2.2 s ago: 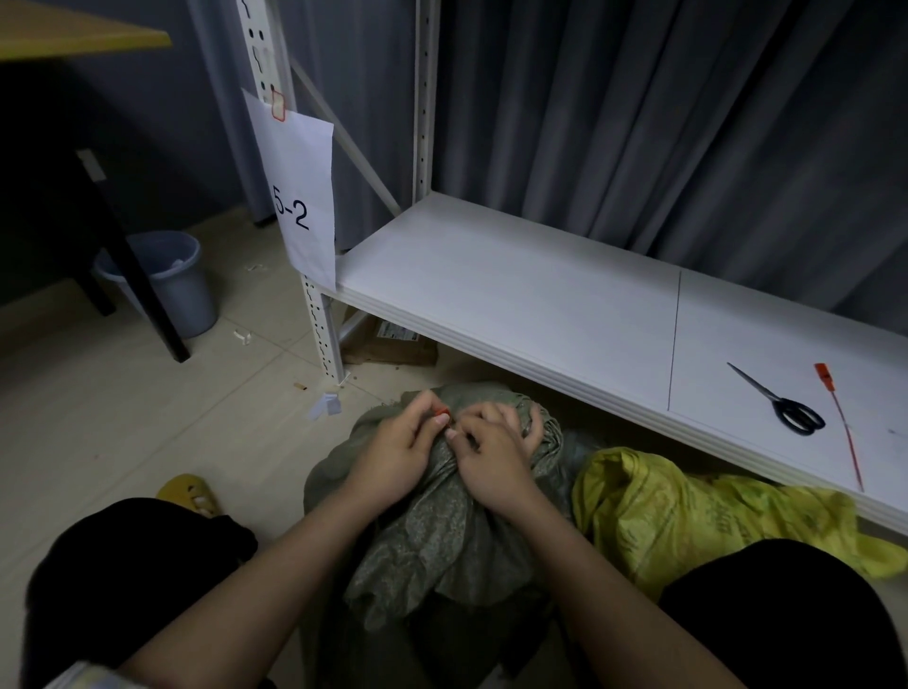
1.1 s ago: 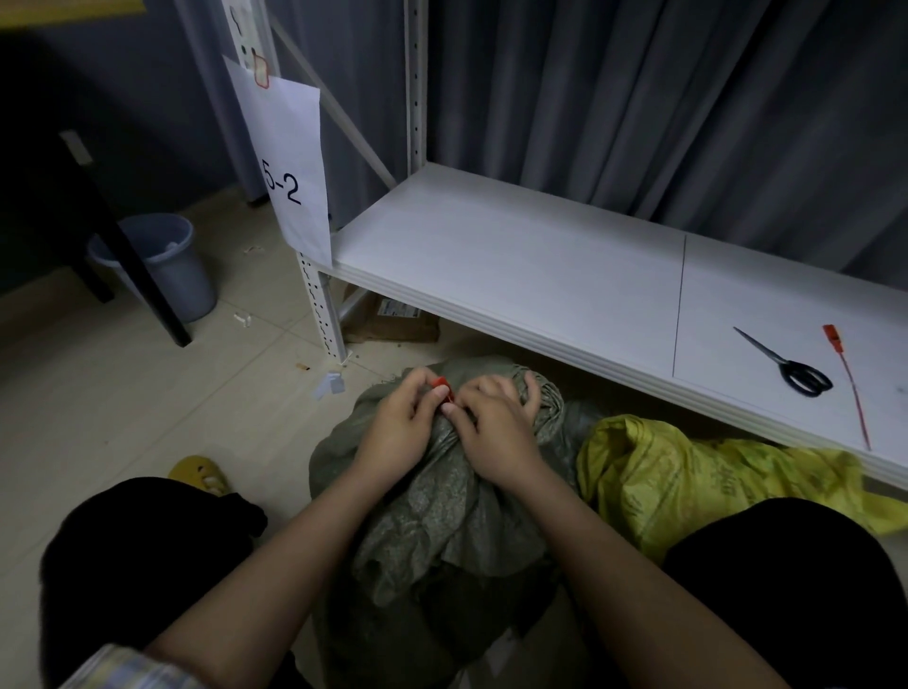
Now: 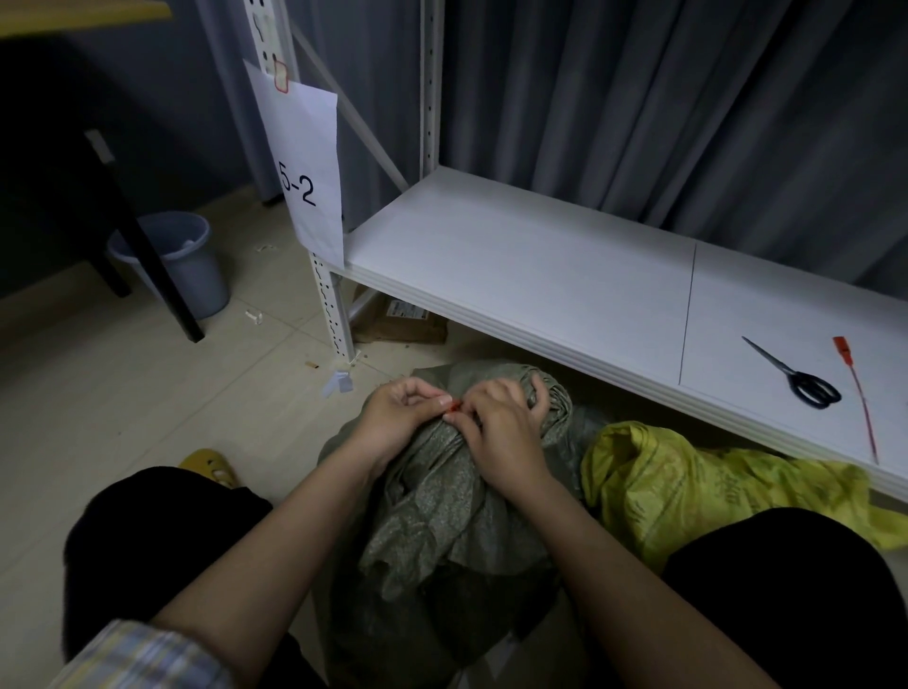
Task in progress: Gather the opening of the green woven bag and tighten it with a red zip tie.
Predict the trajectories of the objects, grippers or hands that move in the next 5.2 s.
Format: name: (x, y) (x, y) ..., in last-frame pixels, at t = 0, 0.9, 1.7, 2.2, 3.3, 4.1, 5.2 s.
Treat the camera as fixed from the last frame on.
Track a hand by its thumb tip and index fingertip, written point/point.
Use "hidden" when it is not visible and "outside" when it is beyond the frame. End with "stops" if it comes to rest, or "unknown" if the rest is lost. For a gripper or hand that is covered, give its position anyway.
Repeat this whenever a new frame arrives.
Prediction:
green woven bag: (447, 514) (441, 513) (436, 507) (443, 513) (440, 493) (436, 521) (440, 517)
red zip tie: (454, 405) (435, 404) (446, 411) (448, 405) (465, 410) (469, 432) (461, 417)
left hand: (450, 403)/(447, 401) (429, 394)/(431, 397) (442, 402)/(445, 399) (441, 394)/(438, 397) (440, 399)/(440, 405) (450, 413)/(441, 413) (450, 408)/(440, 431)
right hand: (446, 409)/(462, 418) (452, 404)/(449, 412) (451, 413)/(456, 381) (434, 405)/(451, 404) (475, 412)/(466, 428) (459, 427)/(454, 433) (455, 426)/(464, 411)

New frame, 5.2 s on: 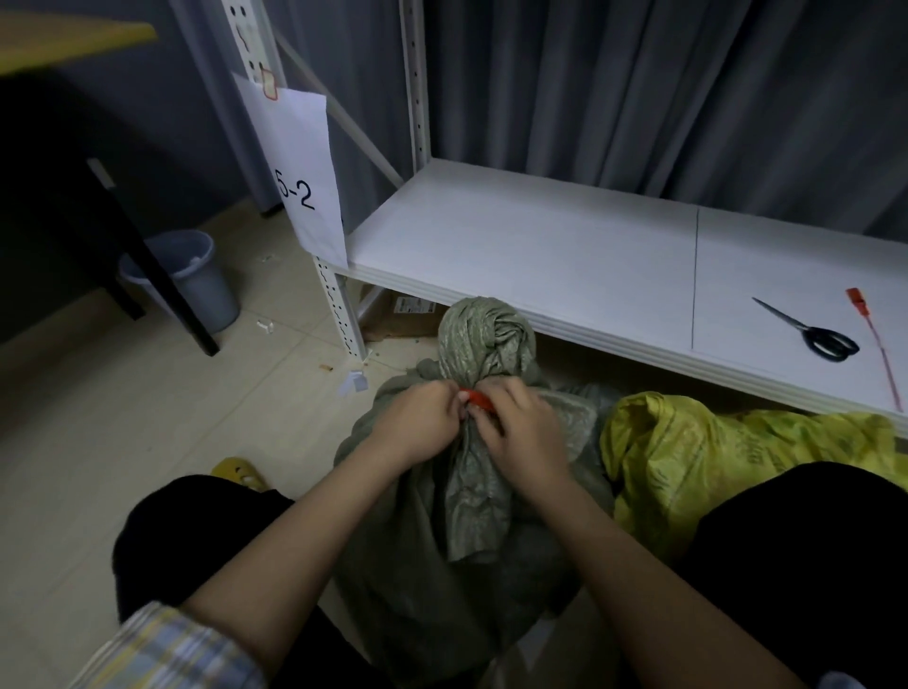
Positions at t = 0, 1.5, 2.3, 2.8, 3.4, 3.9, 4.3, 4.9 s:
green woven bag: (465, 497) (458, 493) (474, 494) (474, 491) (475, 494) (479, 500) (487, 500) (490, 506)
red zip tie: (477, 399) (464, 389) (499, 411) (501, 410) (507, 416) (511, 424) (516, 425) (525, 432)
left hand: (465, 392)/(457, 415) (466, 372)/(467, 405) (510, 415)/(468, 390) (517, 413)/(481, 388) (523, 423)/(489, 389) (527, 426)/(486, 392) (531, 430)/(496, 387) (523, 439)/(518, 421)
right hand: (472, 408)/(479, 394) (472, 395)/(468, 394) (518, 413)/(524, 417) (513, 429)/(507, 448) (521, 428)/(517, 445) (524, 429)/(527, 442) (529, 432)/(530, 451) (528, 439)/(535, 464)

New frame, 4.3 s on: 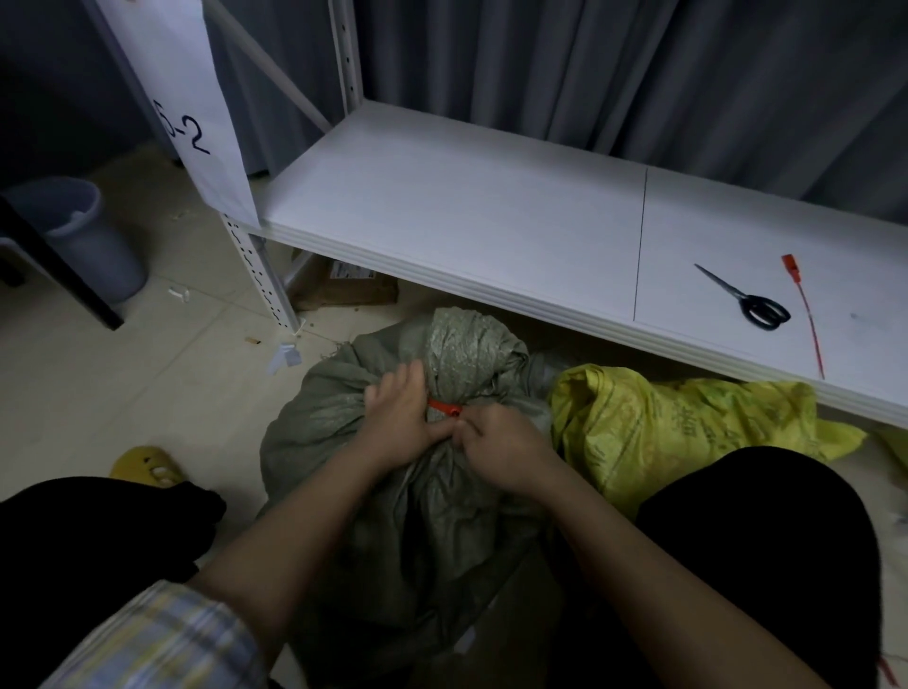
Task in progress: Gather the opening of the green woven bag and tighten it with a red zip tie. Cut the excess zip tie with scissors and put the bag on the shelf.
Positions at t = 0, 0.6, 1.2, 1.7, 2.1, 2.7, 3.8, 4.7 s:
green woven bag: (411, 494) (413, 507) (409, 507) (408, 507) (422, 498) (500, 422) (482, 426) (368, 526)
red zip tie: (445, 409) (453, 419) (435, 411) (434, 411) (456, 380) (546, 350) (509, 351) (412, 391)
black-handled scissors: (746, 300) (746, 300) (746, 300) (746, 300) (746, 300) (746, 300) (615, 274) (446, 432)
left hand: (463, 414)/(426, 366) (450, 427)/(446, 407) (434, 414)/(415, 432) (437, 415)/(416, 429) (446, 364)/(430, 374) (549, 326)/(536, 322) (502, 333)/(489, 338) (388, 397)/(393, 421)
right hand: (457, 418)/(460, 438) (455, 427)/(463, 455) (436, 417)/(439, 424) (435, 410)/(440, 430) (498, 376)/(497, 379) (730, 322)/(718, 330) (602, 301)/(621, 296) (424, 436)/(433, 479)

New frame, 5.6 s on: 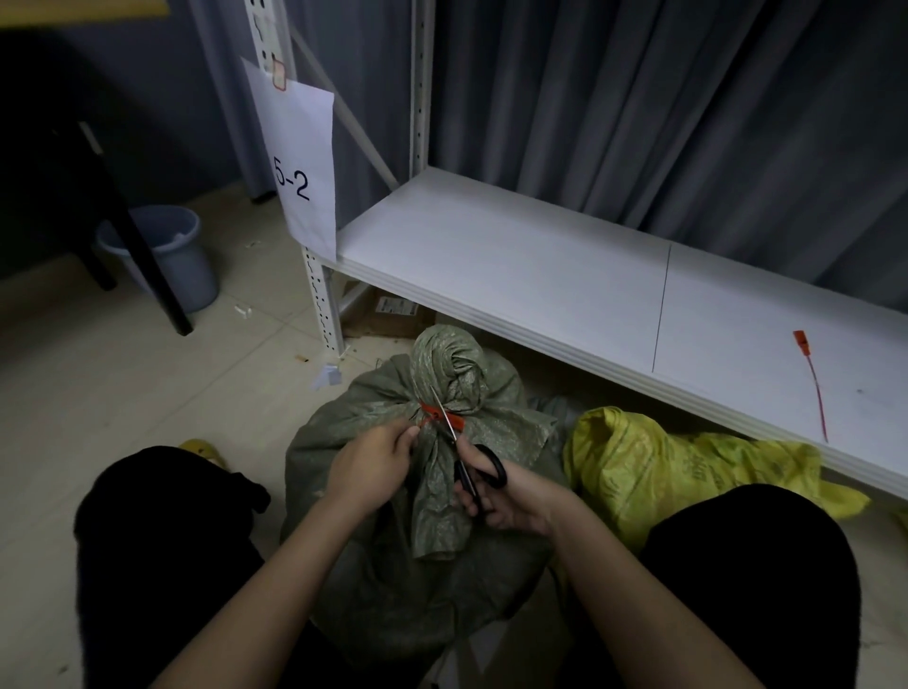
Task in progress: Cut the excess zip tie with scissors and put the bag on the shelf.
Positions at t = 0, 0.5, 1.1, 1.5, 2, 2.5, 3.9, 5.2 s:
black-handled scissors: (463, 452) (463, 450) (456, 443) (460, 450) (458, 449) (452, 441) (834, 375) (753, 369)
short red zip tie tail piece: hidden hidden hidden hidden hidden hidden (797, 367) (775, 351)
left hand: (413, 424)/(410, 446) (407, 428)/(402, 454) (409, 433)/(400, 458) (405, 433)/(397, 458) (407, 430)/(400, 456) (397, 427)/(390, 455) (793, 366)/(788, 371) (772, 358)/(765, 365)
right hand: (456, 436)/(454, 492) (458, 443)/(465, 489) (440, 438)/(459, 477) (446, 449)/(462, 484) (445, 440)/(461, 487) (436, 442)/(459, 475) (818, 372)/(831, 388) (787, 354)/(772, 357)

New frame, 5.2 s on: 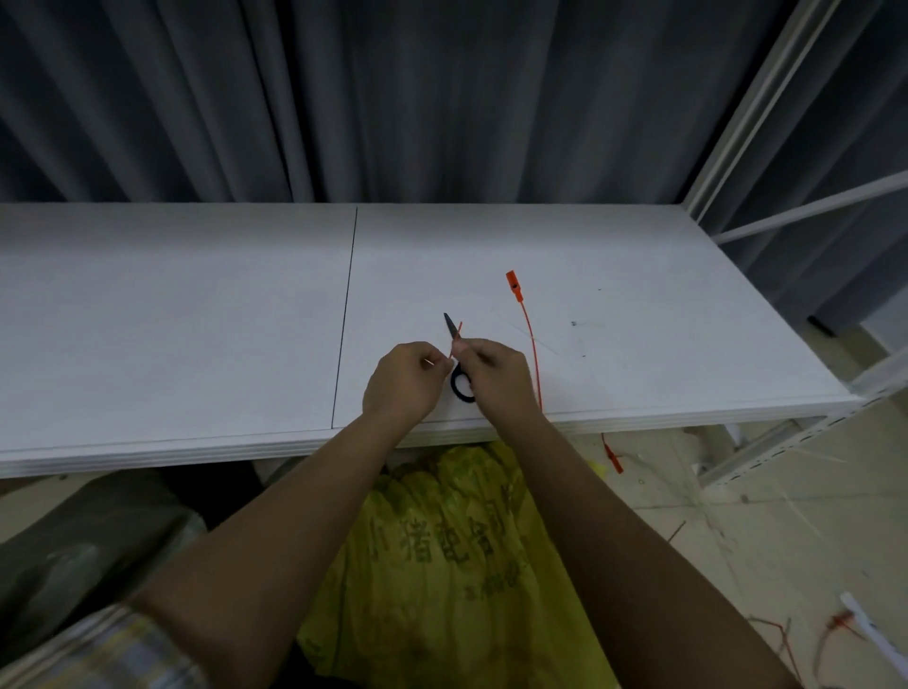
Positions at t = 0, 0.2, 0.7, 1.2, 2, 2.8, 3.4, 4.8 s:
green woven bag: (85, 561) (85, 561) (85, 561) (85, 561) (85, 561) (224, 668) (205, 651) (98, 560)
short red zip tie tail piece: (458, 335) (482, 336) (583, 344) (577, 349) stops
left hand: (449, 355)/(447, 367) (474, 359)/(475, 373) (478, 361)/(487, 362) (451, 352)/(462, 353) (293, 488)/(304, 485) outside outside unknown
right hand: (461, 344)/(451, 351) (479, 347)/(475, 345) (586, 348)/(590, 347) (526, 348)/(538, 350) (328, 481)/(331, 482) outside/(108, 649) outside unknown

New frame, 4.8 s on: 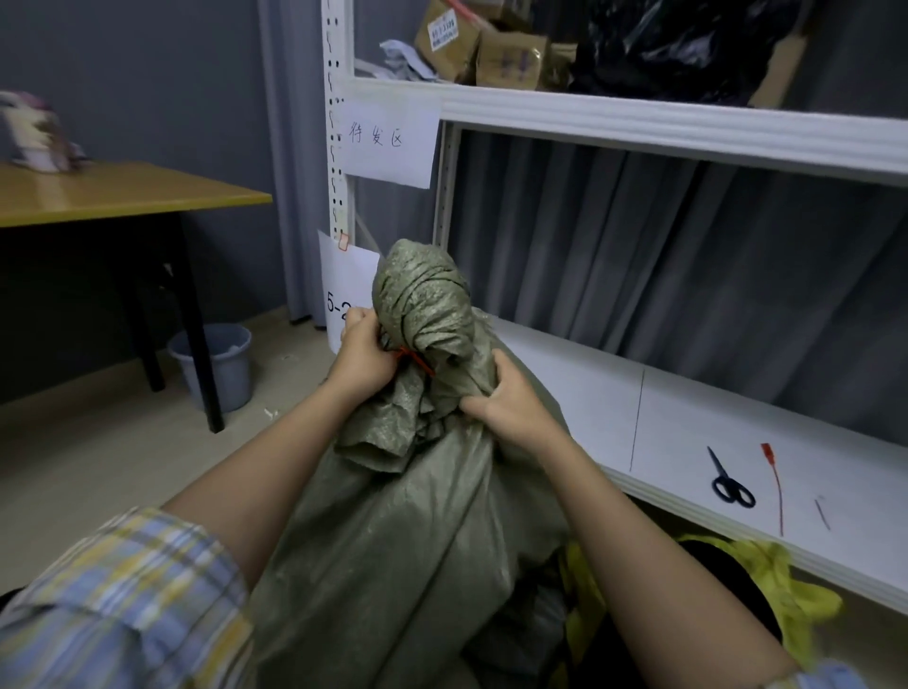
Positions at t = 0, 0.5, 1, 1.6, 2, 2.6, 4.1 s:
green woven bag: (418, 497) (425, 490) (441, 434) (492, 418) (486, 410) (481, 400) (487, 355)
red zip tie: (416, 361) (410, 348) (422, 293) (517, 270) (533, 262) (551, 258) (540, 216)
left hand: (398, 343)/(396, 334) (404, 324)/(401, 323) (408, 264)/(397, 272) (496, 253)/(509, 216) (509, 255)/(516, 220) (534, 330)/(524, 256) (504, 267)/(514, 229)
right hand: (451, 399)/(465, 357) (508, 363)/(494, 345) (520, 258)/(512, 253) (553, 275)/(589, 262) (544, 366)/(559, 364) (587, 321)/(583, 307) (541, 285)/(541, 275)

